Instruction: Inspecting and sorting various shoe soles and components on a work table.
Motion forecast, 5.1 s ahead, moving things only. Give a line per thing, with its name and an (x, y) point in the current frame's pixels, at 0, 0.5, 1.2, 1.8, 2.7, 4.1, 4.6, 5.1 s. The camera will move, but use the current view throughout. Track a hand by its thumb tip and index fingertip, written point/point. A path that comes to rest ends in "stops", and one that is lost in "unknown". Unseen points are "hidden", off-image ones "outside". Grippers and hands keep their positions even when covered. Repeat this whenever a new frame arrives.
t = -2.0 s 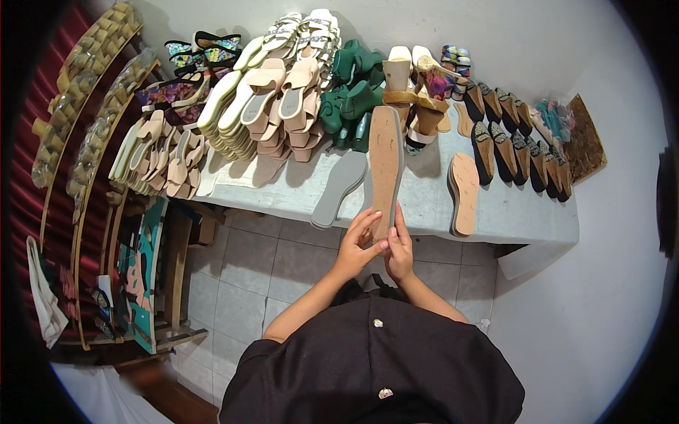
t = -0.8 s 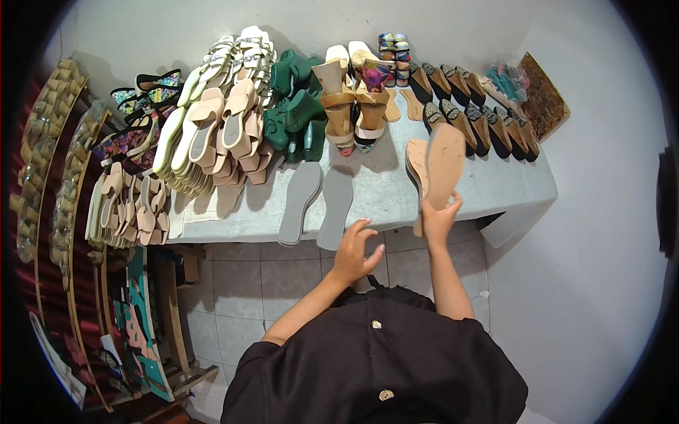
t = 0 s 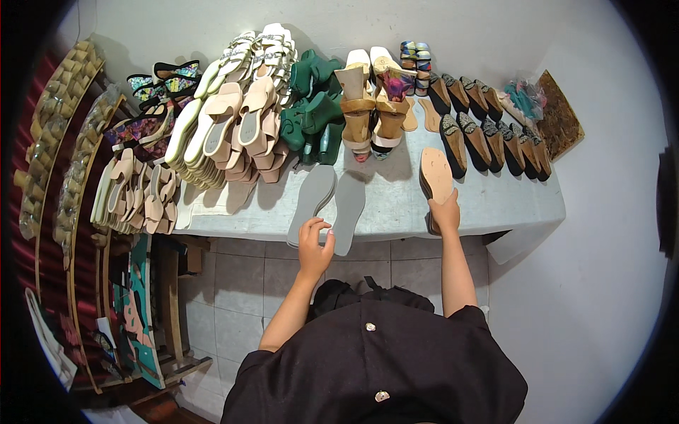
gray and tan insole: (312, 201) (311, 200) (309, 201) (308, 200) (294, 192) (442, 188) (440, 184) (428, 188)
gray and tan insole: (348, 210) (348, 210) (343, 208) (322, 198) (291, 197) hidden hidden hidden
left hand: (329, 234)/(327, 228) (306, 230)/(297, 218) (307, 232)/(290, 214) (299, 230)/(298, 221) (300, 244)/(302, 226) (344, 222)/(340, 208) (333, 223)/(328, 212) (313, 234)/(294, 220)
right hand: (432, 201)/(449, 196) (433, 197)/(457, 187) (342, 242)/(367, 224) (331, 233)/(344, 219) (311, 234)/(315, 219) (451, 206)/(456, 195) (448, 202)/(458, 189) (367, 223)/(380, 222)

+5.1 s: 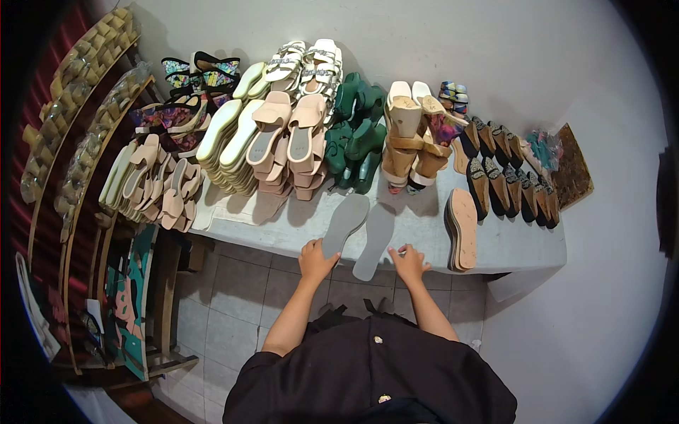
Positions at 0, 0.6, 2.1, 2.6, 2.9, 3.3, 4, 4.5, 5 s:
gray and tan insole: (343, 226) (344, 225) (376, 218) (383, 226) (375, 239) (447, 225) (464, 223) (465, 223) (461, 227)
gray and tan insole: (375, 241) (378, 244) (375, 221) (385, 230) (376, 239) hidden hidden hidden hidden
left hand: (337, 256)/(320, 239) (321, 255)/(320, 244) (369, 265)/(370, 240) (375, 282)/(376, 251) (375, 278)/(370, 251) (393, 268)/(381, 235) (346, 253)/(327, 228) (337, 250)/(327, 233) (332, 254)/(318, 235)
right hand: (392, 252)/(403, 252) (369, 272)/(375, 268) (369, 272)/(378, 250) (369, 288)/(381, 264) (364, 290)/(383, 272) (438, 270)/(445, 266) (473, 254)/(477, 249) (448, 256)/(467, 246) (363, 275)/(375, 266)

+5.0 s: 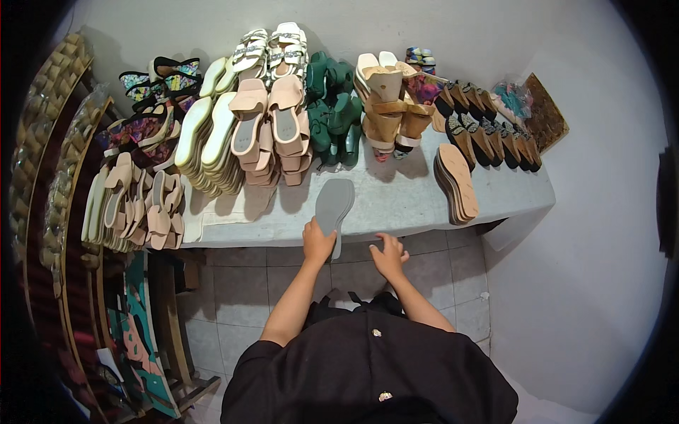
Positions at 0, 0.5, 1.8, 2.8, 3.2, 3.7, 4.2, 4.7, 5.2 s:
gray and tan insole: (332, 212) (321, 221) (334, 213) (342, 214) (347, 206) (352, 210) (403, 209) (412, 187) (418, 188)
gray and tan insole: hidden (343, 205) (376, 212) (366, 211) (351, 205) hidden hidden hidden hidden
left hand: (334, 234)/(316, 218) (324, 237)/(307, 229) (326, 218)/(340, 217) (341, 230)/(339, 217) (351, 231)/(348, 218) (371, 229)/(339, 214) (414, 223)/(391, 206) (422, 214)/(395, 193) (427, 209)/(400, 195)
right hand: (371, 248)/(379, 236) (337, 252)/(339, 252) (383, 224)/(368, 223) (367, 234)/(375, 222) (355, 244)/(356, 223) (361, 254)/(368, 233) (406, 244)/(414, 223) (458, 215)/(471, 196) (451, 214)/(463, 194)

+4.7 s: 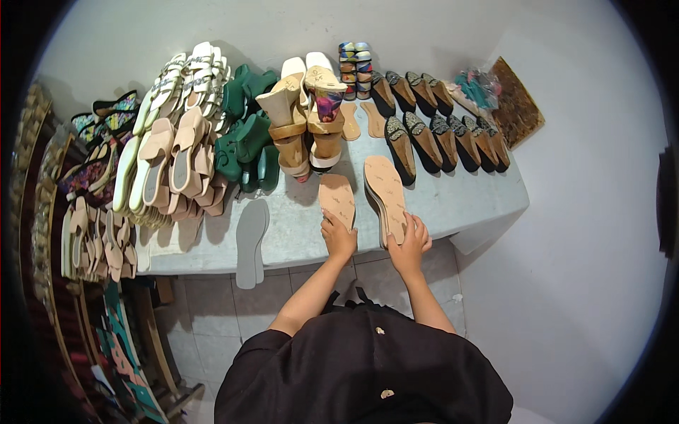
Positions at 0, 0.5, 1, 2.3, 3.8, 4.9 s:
pair of gray and tan insoles: (250, 241) (250, 241) (250, 241) (253, 236) (265, 223) (272, 226)
left hand: (355, 232)/(322, 212) (362, 226)/(329, 213) (358, 224)/(328, 215) (262, 266)/(233, 254) (276, 242)/(265, 228) (284, 242)/(278, 233)
right hand: (389, 238)/(405, 215) (384, 235)/(399, 211) (379, 238)/(395, 217) (310, 255)/(309, 240) (283, 253)/(282, 241) (288, 260)/(289, 244)

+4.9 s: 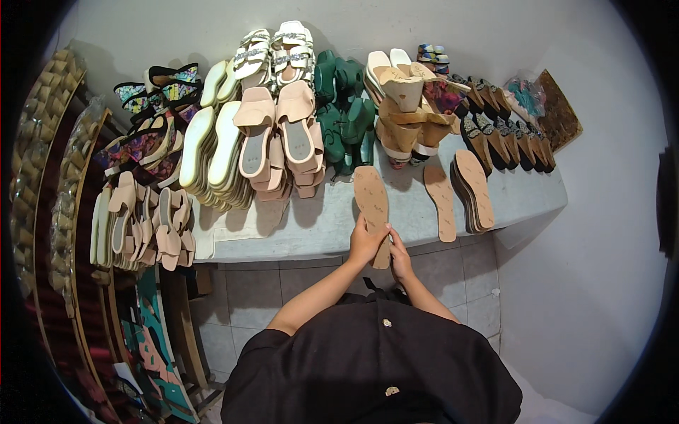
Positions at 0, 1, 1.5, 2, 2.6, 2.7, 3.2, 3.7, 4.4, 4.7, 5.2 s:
pair of gray and tan insoles: (372, 210) (427, 197) (427, 193) (452, 191) (476, 186) (467, 189) (463, 187) (459, 191) stops
left hand: (387, 226)/(377, 217) (441, 213)/(416, 206) (441, 216)/(415, 201) (458, 223)/(434, 198) (484, 200)/(463, 175) (471, 194)/(450, 177) (451, 182)/(438, 174) (443, 161)/(435, 159) (450, 190)/(457, 190) (447, 192)/(447, 188) (451, 202)/(447, 197)
right hand: (386, 244)/(383, 229) (468, 236)/(474, 218) (485, 226)/(489, 209) (470, 219)/(471, 210) (481, 180)/(481, 177) (476, 182)/(476, 179) (473, 184)/(475, 178) (472, 163)/(462, 159) (480, 189)/(470, 184) (485, 190)/(472, 184) (488, 201)/(474, 194)

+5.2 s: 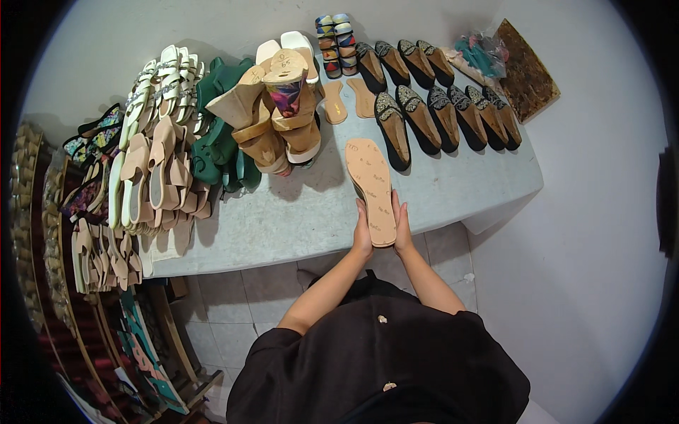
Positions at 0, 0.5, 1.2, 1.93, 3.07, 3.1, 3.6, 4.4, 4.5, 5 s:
pair of gray and tan insoles: (372, 191) (377, 189) (373, 186) (375, 186) (392, 175) (392, 175) (392, 175) hidden hidden hidden
stack of tan insoles: (371, 195) (375, 192) (371, 191) (374, 191) (383, 185) (383, 185) (383, 185) hidden hidden hidden
left hand: (356, 206)/(361, 197) (346, 182)/(345, 174) (352, 188)/(353, 185) (361, 195)/(379, 193) (185, 345)/(184, 343) (183, 349)/(183, 348) (162, 369)/(161, 369) (81, 349)/(74, 342) (80, 345)/(72, 337) (76, 337)/(70, 328)
right hand: (406, 202)/(394, 191) (422, 181)/(409, 170) (413, 186)/(402, 176) (405, 197)/(391, 190) (207, 326)/(197, 315) (202, 330)/(192, 319) (158, 329)/(150, 322) (93, 338)/(87, 337) (91, 335)/(85, 334) (87, 331)/(82, 329)

